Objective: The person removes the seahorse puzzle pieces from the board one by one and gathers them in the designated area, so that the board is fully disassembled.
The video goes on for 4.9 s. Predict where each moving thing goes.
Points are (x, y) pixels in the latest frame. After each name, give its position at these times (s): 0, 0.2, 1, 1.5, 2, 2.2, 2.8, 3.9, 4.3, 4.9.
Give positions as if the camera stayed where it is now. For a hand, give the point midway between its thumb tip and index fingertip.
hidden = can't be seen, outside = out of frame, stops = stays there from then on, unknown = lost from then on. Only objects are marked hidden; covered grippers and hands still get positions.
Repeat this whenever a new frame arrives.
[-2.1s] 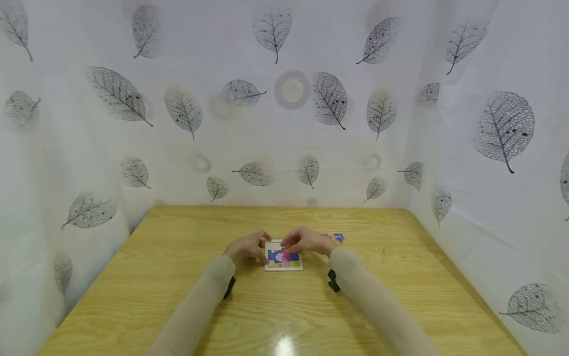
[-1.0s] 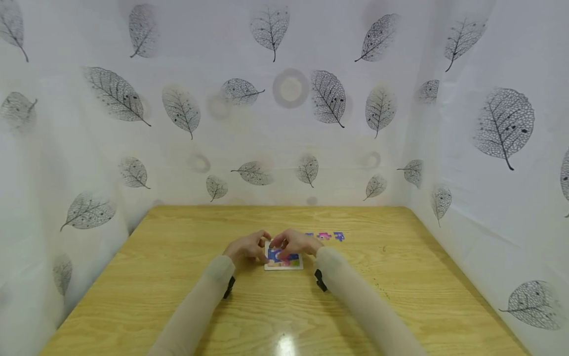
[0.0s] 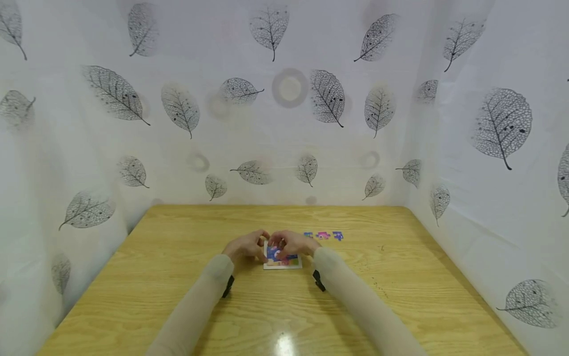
blue puzzle piece: (272, 252) (272, 251) (273, 249) (279, 247) (290, 245) (296, 243) (309, 245) stops
right hand: (272, 253) (272, 252) (273, 245) (278, 244) (290, 241) (296, 239) (310, 247) stops

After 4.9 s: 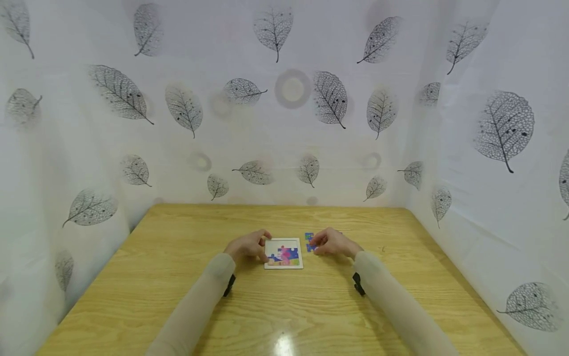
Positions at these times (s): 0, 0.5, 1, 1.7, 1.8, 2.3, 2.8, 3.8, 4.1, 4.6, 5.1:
pink puzzle piece: (284, 254) (284, 254) (284, 254) (284, 254) (284, 254) (283, 253) (283, 252) (284, 250) (284, 249) (291, 246) (300, 246)
right hand: (312, 250) (309, 249) (292, 253) (281, 253) (281, 253) (281, 252) (282, 253) (282, 244) (282, 243) (287, 239) (296, 241)

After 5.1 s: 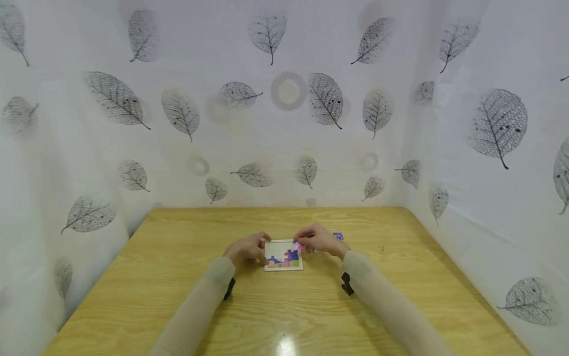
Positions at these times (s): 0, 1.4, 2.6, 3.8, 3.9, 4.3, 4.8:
pink puzzle piece: (300, 247) (322, 247) (326, 247) hidden hidden hidden hidden
right hand: (296, 242) (320, 247) (324, 247) (318, 247) (315, 248) (310, 251) (301, 256)

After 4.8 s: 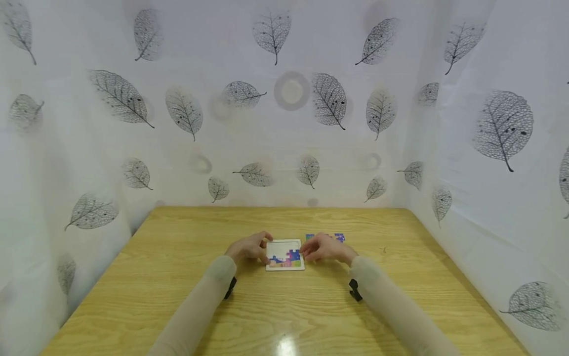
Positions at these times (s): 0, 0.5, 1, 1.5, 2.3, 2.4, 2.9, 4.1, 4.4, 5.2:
blue and purple puzzle piece: (294, 255) (294, 255) (294, 255) (294, 255) (294, 252) (294, 252) (294, 247) (318, 242) (321, 243) (338, 243)
right hand: (302, 257) (295, 255) (291, 256) (288, 258) (288, 258) (289, 258) (289, 250) (316, 244) (320, 244) (336, 244)

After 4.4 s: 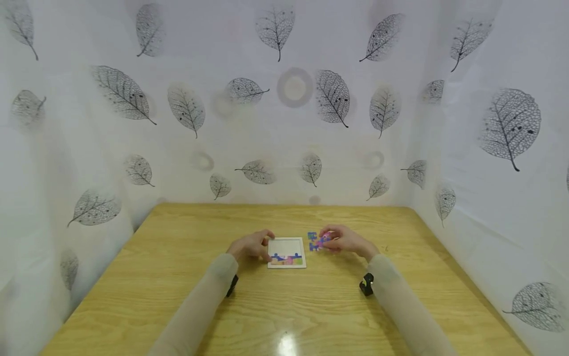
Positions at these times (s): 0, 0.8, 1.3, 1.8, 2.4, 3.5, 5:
blue and purple puzzle piece: (323, 241) (340, 241) (343, 244) (344, 246) (343, 247) hidden (345, 248)
right hand: (322, 242) (338, 242) (341, 245) (342, 246) (342, 247) (331, 246) (280, 259)

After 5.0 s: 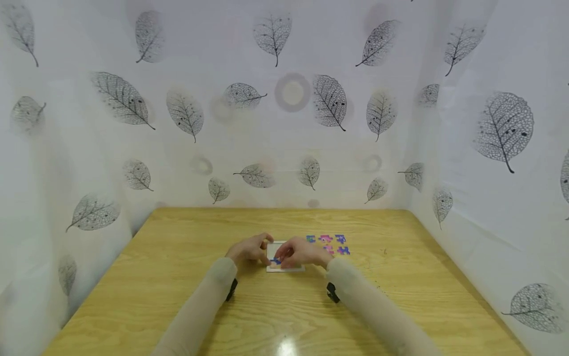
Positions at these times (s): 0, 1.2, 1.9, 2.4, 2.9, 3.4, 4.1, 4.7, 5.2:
peach and blue puzzle piece: (275, 265) (275, 265) (276, 262) (275, 262) (276, 262) (283, 262) (301, 263) (313, 263) (316, 263)
right hand: (278, 262) (276, 264) (277, 262) (275, 258) (275, 256) (281, 257) (299, 258) (311, 262) (313, 263)

